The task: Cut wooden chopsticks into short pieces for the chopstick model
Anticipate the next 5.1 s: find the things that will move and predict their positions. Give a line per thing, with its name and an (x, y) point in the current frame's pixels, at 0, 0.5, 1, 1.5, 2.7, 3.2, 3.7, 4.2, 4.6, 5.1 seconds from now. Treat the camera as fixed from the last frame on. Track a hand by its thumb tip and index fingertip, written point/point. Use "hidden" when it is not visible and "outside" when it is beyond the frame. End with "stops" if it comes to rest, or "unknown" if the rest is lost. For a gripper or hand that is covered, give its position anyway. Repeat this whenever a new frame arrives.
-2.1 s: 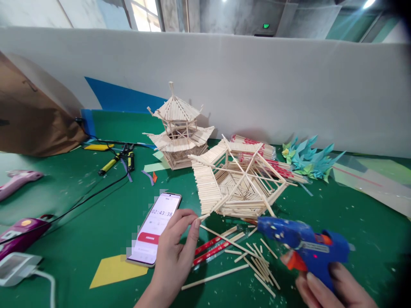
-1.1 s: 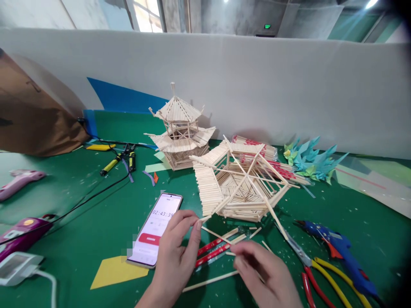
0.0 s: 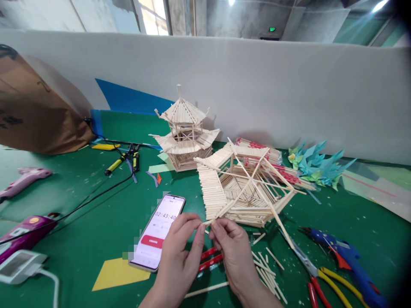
left hand: (203, 230)/(209, 233) (204, 230)/(206, 226) (205, 229)/(208, 227) (204, 229)/(208, 229) (205, 228)/(208, 226) (204, 228)/(208, 226) (204, 228)/(207, 226) (205, 229)/(205, 223) (205, 227)/(207, 228) (205, 226)/(209, 228)

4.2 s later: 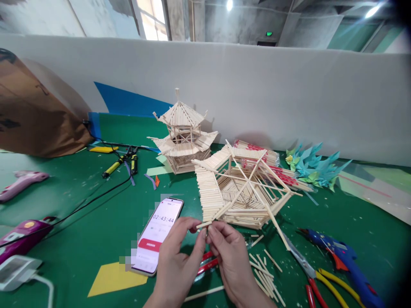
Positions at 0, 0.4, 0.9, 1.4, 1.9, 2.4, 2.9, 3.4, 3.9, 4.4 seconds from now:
right hand: (209, 226)/(206, 229) (208, 226)/(206, 232) (209, 224)/(207, 233) (208, 224)/(207, 232) (208, 224)/(206, 231) (209, 225)/(207, 232) (208, 224)/(207, 233) (208, 224)/(206, 232) (209, 224)/(207, 233) (221, 241)/(213, 240)

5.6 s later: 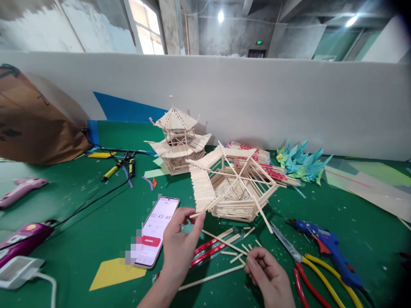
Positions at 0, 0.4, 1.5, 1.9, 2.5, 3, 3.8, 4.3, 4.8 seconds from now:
long wooden chopstick: (225, 243) (225, 243) (225, 243) (225, 243) (219, 245) (220, 250) (227, 264) (200, 265) (168, 262)
short wooden chopstick piece: hidden hidden hidden hidden hidden hidden hidden (230, 241) (202, 233)
left hand: (204, 215)/(198, 215) (203, 215)/(198, 214) outside unknown

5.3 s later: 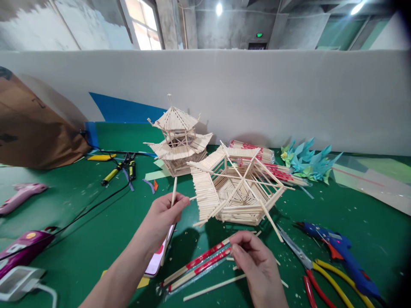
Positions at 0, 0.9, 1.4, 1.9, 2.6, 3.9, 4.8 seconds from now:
long wooden chopstick: (169, 222) (173, 214) (165, 214) (169, 200) (179, 186) (176, 186) outside
short wooden chopstick piece: (191, 199) hidden hidden (198, 193) (202, 180) (201, 183) outside
left hand: (191, 198)/(187, 208) (201, 196)/(197, 207) (195, 198)/(193, 203) (204, 197)/(198, 209) (205, 195)/(203, 198) (205, 197)/(204, 200) outside
right hand: (234, 246)/(230, 244) (236, 243)/(233, 243) (236, 244)/(233, 245) (238, 244)/(235, 245) (237, 246)/(234, 248) (236, 248)/(233, 249) outside

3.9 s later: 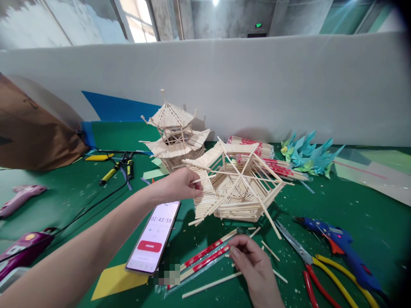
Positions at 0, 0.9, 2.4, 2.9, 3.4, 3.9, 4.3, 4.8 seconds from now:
long wooden chopstick: (172, 185) outside (242, 270) stops
short wooden chopstick piece: (196, 181) outside (248, 240) (248, 241) (250, 243) (252, 243) stops
left hand: (201, 195)/(199, 199) outside (252, 248)/(254, 271) (253, 251)/(251, 269) (252, 252)/(255, 273) (253, 251)/(260, 271) (254, 254)/(260, 268) (253, 253)/(260, 266)
right hand: (233, 246)/(230, 247) outside (246, 239)/(246, 247) (245, 241)/(248, 252) (245, 240)/(253, 259) (246, 239)/(254, 257) (249, 236)/(256, 252) (248, 237)/(254, 253)

